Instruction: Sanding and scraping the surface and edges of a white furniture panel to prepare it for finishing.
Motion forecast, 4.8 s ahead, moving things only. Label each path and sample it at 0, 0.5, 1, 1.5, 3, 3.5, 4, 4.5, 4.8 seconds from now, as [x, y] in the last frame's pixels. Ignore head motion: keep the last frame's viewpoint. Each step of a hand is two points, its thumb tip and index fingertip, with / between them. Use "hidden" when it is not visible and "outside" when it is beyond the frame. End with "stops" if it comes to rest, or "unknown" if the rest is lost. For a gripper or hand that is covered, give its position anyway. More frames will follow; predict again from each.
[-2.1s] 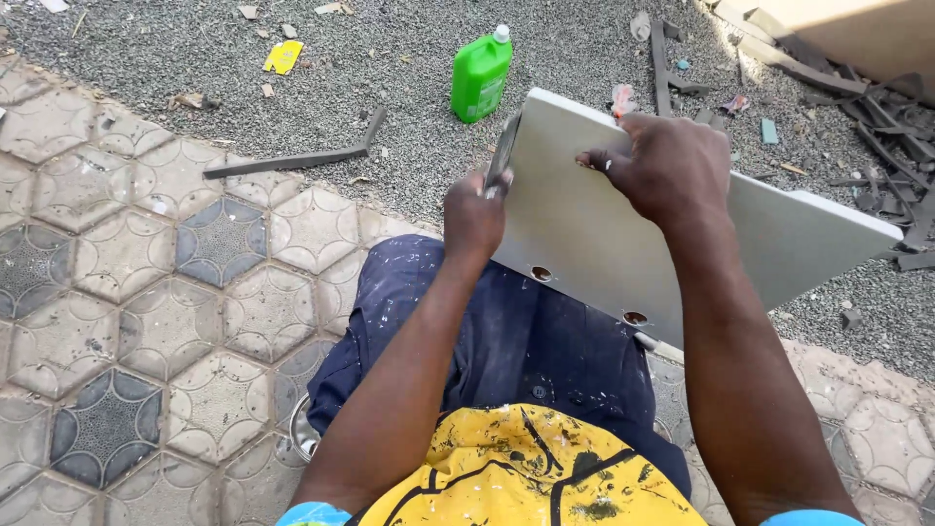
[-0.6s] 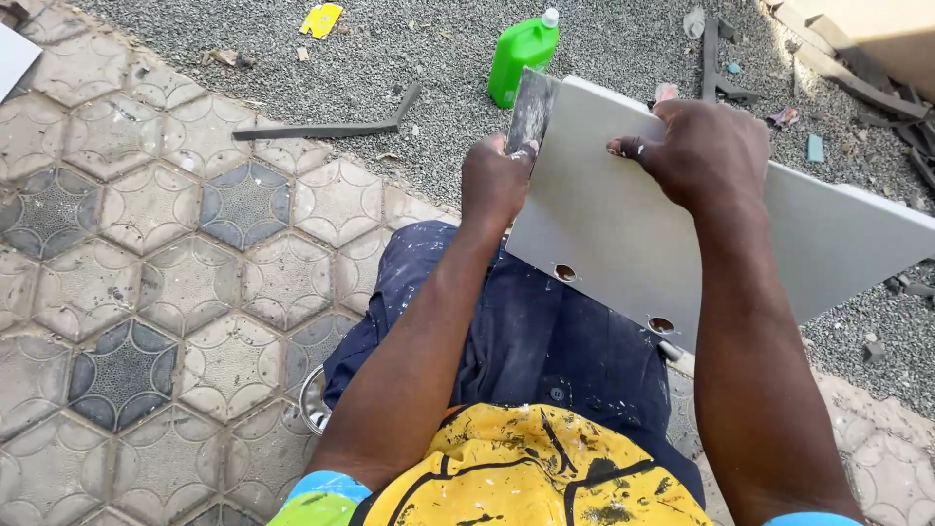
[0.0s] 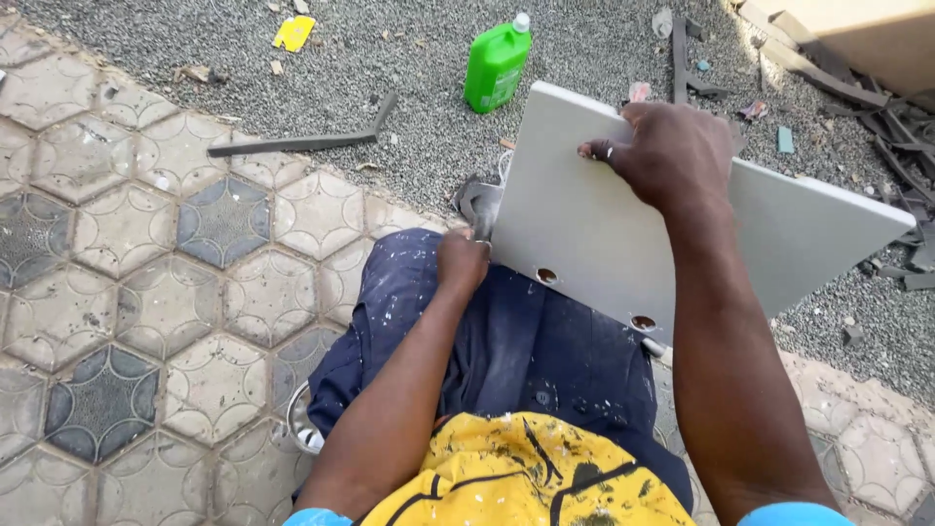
white furniture panel: [657, 226] [656, 231] [655, 232] [658, 230] [658, 247] [666, 240] [575, 146] [551, 212] [543, 218]
dark folded sandpaper sheet: [484, 219] [511, 118] [526, 71] [493, 195] [681, 166] [739, 128] [818, 190] [678, 262] [682, 268]
left hand: [482, 248]/[481, 249] [510, 153]/[508, 159] [522, 112]/[519, 117] [491, 218]/[487, 199] [646, 168]/[662, 157] [608, 171]/[588, 154] [689, 95]/[674, 38] [626, 185]/[599, 144] [628, 192]/[586, 160]
right hand: [590, 146]/[619, 129] [579, 147]/[615, 135] [584, 152]/[612, 140] [599, 149]/[635, 115] [725, 183]/[722, 176] [783, 172]/[788, 174] [908, 191]/[907, 194] [681, 269]/[682, 256] [694, 277]/[688, 270]

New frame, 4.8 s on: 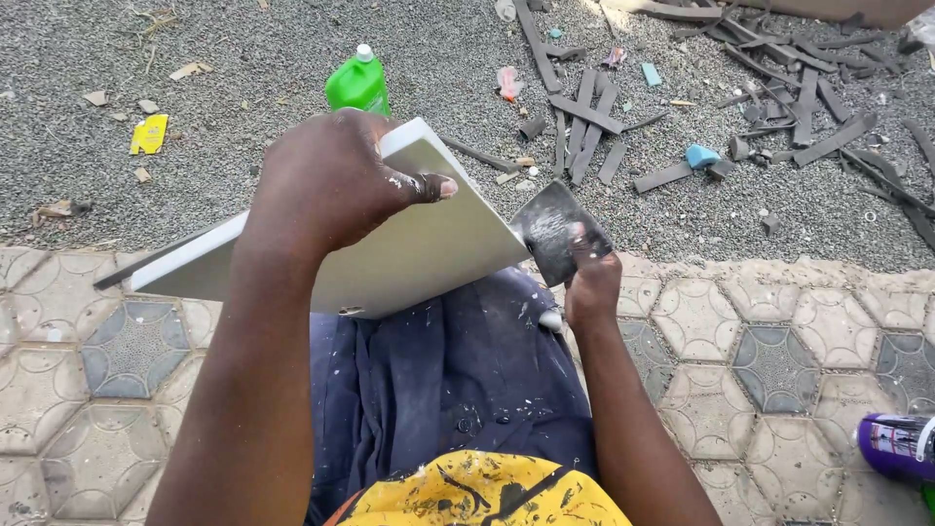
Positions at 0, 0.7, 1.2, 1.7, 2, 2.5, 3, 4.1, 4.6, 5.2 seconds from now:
white furniture panel: [365, 248] [360, 254] [381, 243] [377, 244] [371, 243] [368, 251] [349, 266] [494, 296] [532, 287] [444, 285]
dark folded sandpaper sheet: [560, 231] [530, 260] [543, 217] [546, 220] [531, 193] [512, 231] [529, 262] [629, 310] [704, 223] [586, 203]
left hand: [435, 195]/[388, 177] [444, 190]/[398, 155] [487, 181]/[479, 157] [483, 182]/[485, 163] [472, 190]/[470, 168] [462, 193]/[448, 160] [446, 211]/[405, 170] [615, 286]/[581, 265] [403, 181]/[412, 203] [317, 236]/[338, 229]
right hand: [571, 235]/[567, 230] [536, 273]/[520, 244] [544, 225]/[522, 175] [550, 234]/[528, 186] [523, 212]/[515, 152] [511, 258]/[499, 187] [537, 285]/[523, 244] [570, 302]/[587, 289] [696, 229]/[673, 213] [582, 208]/[572, 163]

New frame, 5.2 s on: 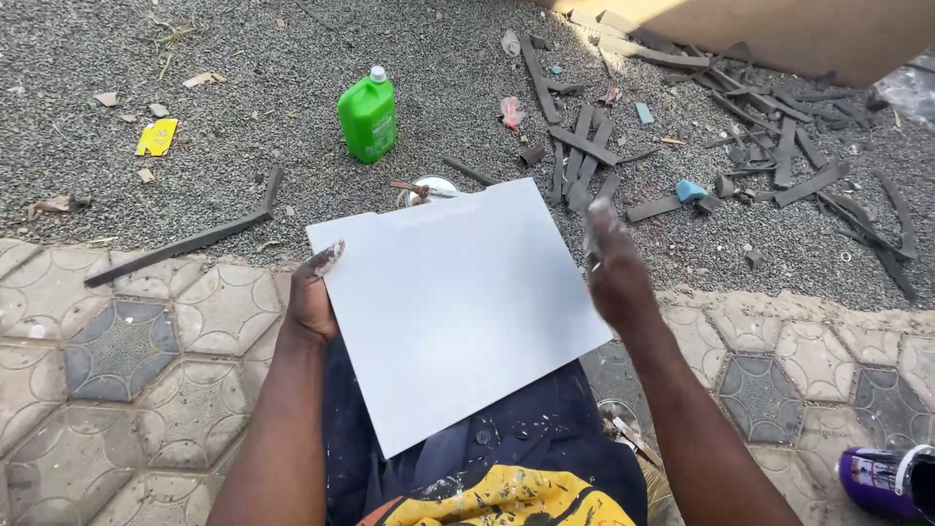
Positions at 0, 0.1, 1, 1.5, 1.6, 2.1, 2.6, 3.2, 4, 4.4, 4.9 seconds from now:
white furniture panel: [453, 304] [453, 310] [465, 315] [454, 318] [460, 320] [469, 315] [470, 314] [469, 314] [461, 323] [461, 316] [472, 312]
dark folded sandpaper sheet: [596, 234] [545, 289] [445, 389] [514, 335] [440, 383] [457, 326] [445, 305] [452, 260] [398, 333] [410, 380] [413, 282]
left hand: [334, 250]/[353, 244] [338, 261]/[359, 256] [358, 283]/[368, 280] [351, 287]/[358, 284] [354, 286]/[361, 281] [357, 278]/[365, 272] [355, 268]/[363, 264] [339, 270]/[357, 272] [334, 270]/[362, 275] [338, 270]/[363, 270] [337, 254]/[377, 256]
right hand: [592, 238]/[585, 196] [543, 324]/[519, 282] [405, 447]/[391, 376] [471, 366]/[469, 318] [395, 437]/[389, 370] [410, 375]/[407, 312] [407, 339]/[395, 300] [425, 283]/[413, 267] [369, 380]/[350, 329] [380, 436]/[362, 371] [371, 316]/[364, 270]

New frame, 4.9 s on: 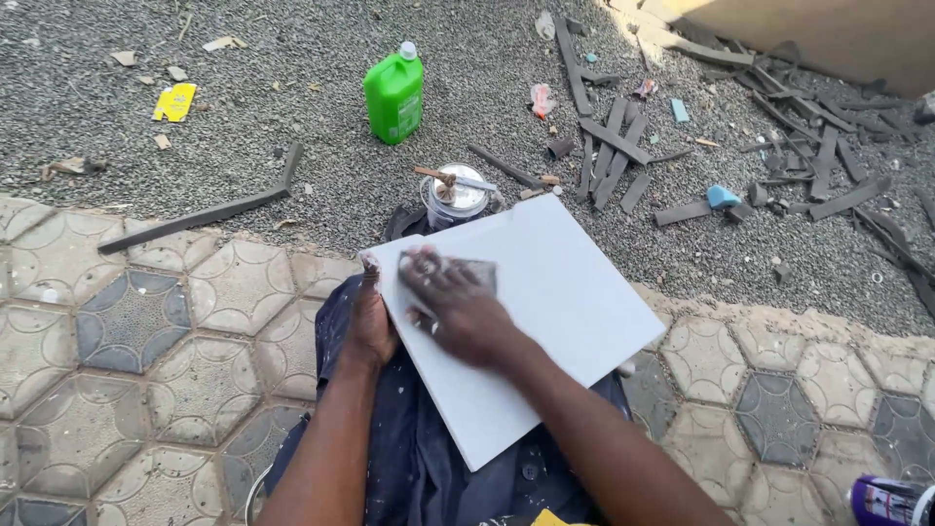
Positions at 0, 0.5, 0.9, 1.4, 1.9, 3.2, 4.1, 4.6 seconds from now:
white furniture panel: [508, 319] [516, 315] [520, 317] [520, 314] [503, 312] [497, 310] [437, 265] [457, 316]
dark folded sandpaper sheet: [450, 283] [537, 244] [506, 264] [453, 322] [548, 250] [614, 210] [534, 362] [674, 361]
left hand: [372, 250]/[412, 253] [389, 258]/[406, 254] [393, 269]/[409, 263] [404, 261]/[420, 264] [373, 258]/[394, 254] [396, 271]/[384, 265] [414, 22]/[404, 75] [601, 216]/[565, 221]
right hand: [406, 318]/[399, 267] [484, 251]/[502, 223] [464, 279]/[466, 239] [417, 362]/[408, 310] [506, 258]/[518, 231] [601, 186]/[602, 214] [587, 353]/[541, 324] [695, 385]/[686, 361]

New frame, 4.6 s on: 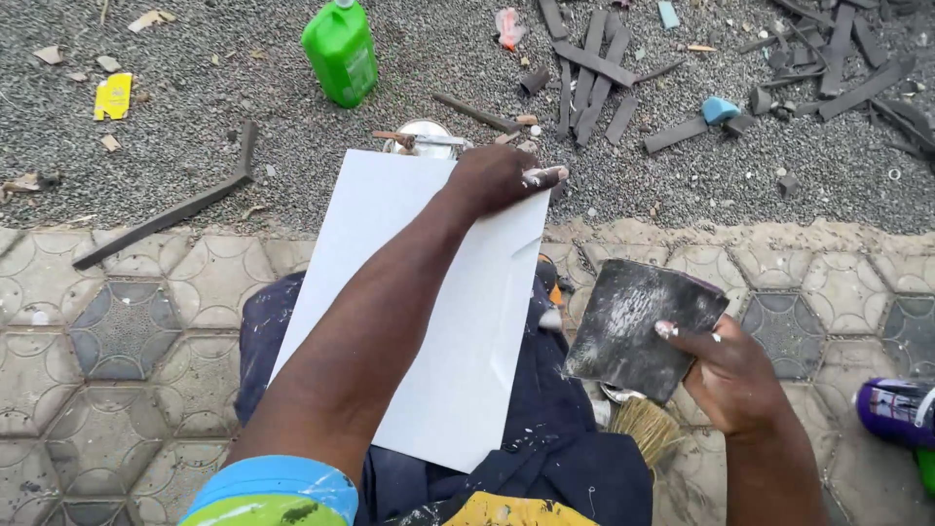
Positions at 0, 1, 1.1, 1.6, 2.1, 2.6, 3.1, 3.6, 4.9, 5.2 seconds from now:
white furniture panel: [416, 300] [398, 346] [400, 345] [392, 338] [406, 332] [388, 319] [377, 330] [378, 328] [394, 323] [392, 327]
dark folded sandpaper sheet: [643, 329] [590, 237] [523, 266] [632, 226] [602, 312] [585, 280] [545, 301] [541, 303] [569, 263] [552, 295]
left hand: [558, 176]/[525, 183] [422, 248]/[433, 274] [415, 241]/[425, 273] [422, 246]/[420, 229] [436, 239]/[431, 221] [440, 236]/[441, 223] [439, 249]/[444, 241] [447, 248]/[450, 254] [453, 291]/[474, 281] [479, 302]/[476, 300]
right hand: [665, 354]/[655, 329] [599, 256]/[594, 219] [543, 299]/[496, 266] [651, 205]/[645, 201] [586, 263]/[580, 277] [530, 241]/[594, 240] [499, 283]/[534, 282] [502, 293]/[533, 288] [575, 278]/[581, 248] [553, 315]/[521, 297]

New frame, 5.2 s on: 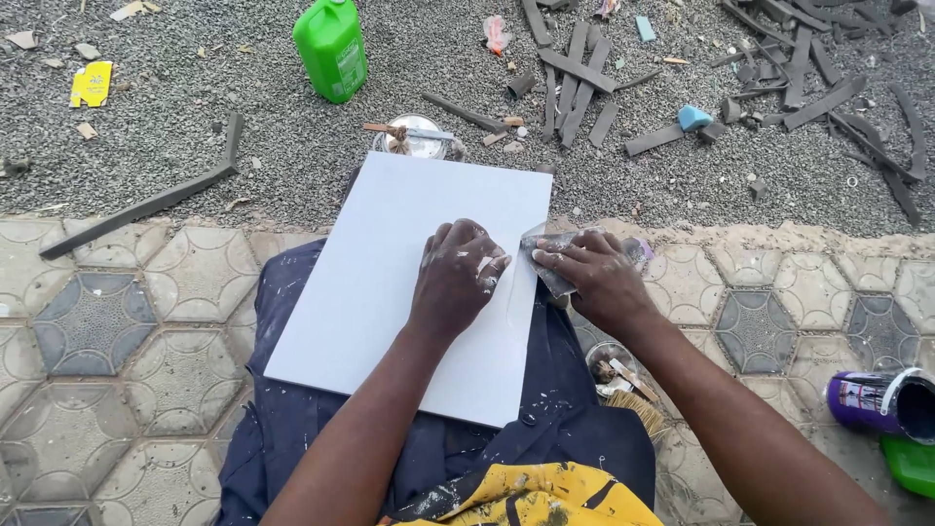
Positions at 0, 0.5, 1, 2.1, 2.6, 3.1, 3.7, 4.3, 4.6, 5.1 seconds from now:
dark folded sandpaper sheet: [567, 256] [600, 253] [602, 251] [565, 224] [561, 227] [564, 229] [598, 209] [578, 227] stops
left hand: [503, 259]/[498, 258] [527, 241]/[511, 207] [525, 239]/[510, 209] [503, 209]/[500, 206] [506, 209]/[499, 206] [506, 208]/[500, 207] [502, 204]/[500, 206] [506, 202]/[505, 205] stops
right hand: [568, 275]/[538, 259] [613, 241]/[599, 228] [584, 241]/[602, 229] [552, 233]/[556, 228] [544, 235]/[547, 232] [541, 239]/[551, 240] [575, 217]/[583, 220] [554, 242]/[560, 234] stops

